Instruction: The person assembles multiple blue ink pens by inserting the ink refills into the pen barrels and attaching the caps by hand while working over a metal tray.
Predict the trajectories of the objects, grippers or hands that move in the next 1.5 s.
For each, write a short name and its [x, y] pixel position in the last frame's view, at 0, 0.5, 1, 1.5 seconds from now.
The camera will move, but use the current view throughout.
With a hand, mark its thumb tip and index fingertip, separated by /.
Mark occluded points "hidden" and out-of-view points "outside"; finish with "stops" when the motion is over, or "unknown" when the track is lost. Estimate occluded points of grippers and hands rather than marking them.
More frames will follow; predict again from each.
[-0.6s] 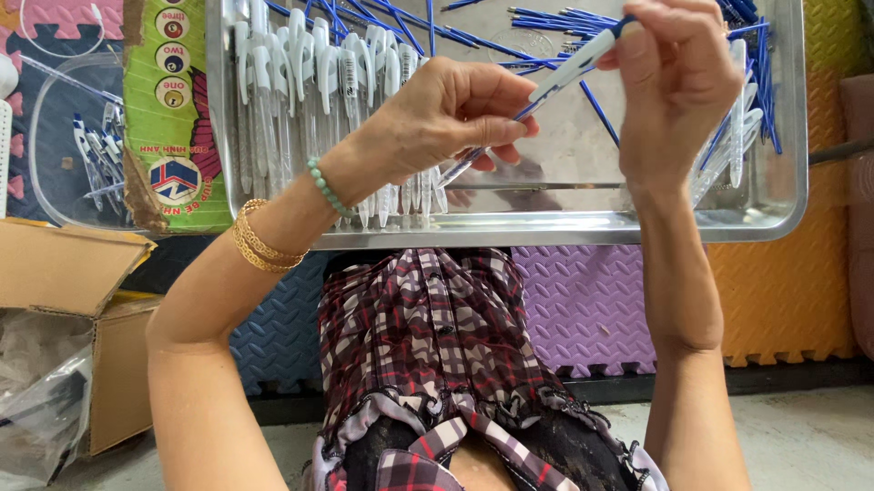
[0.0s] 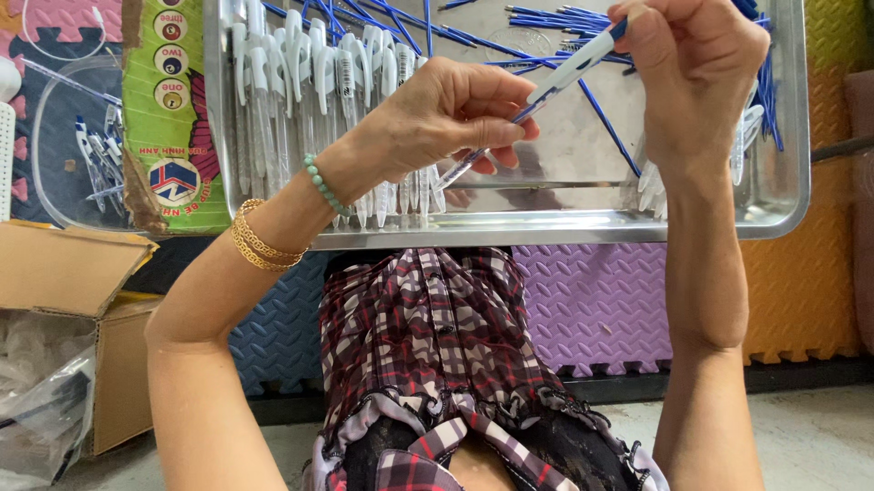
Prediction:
clear and white pen with blue refill: [531, 106] [528, 109] [528, 114] [524, 124]
right hand: [628, 8]/[620, 22] [632, 16]/[613, 29] [618, 26]/[611, 46] [602, 40]/[631, 34]

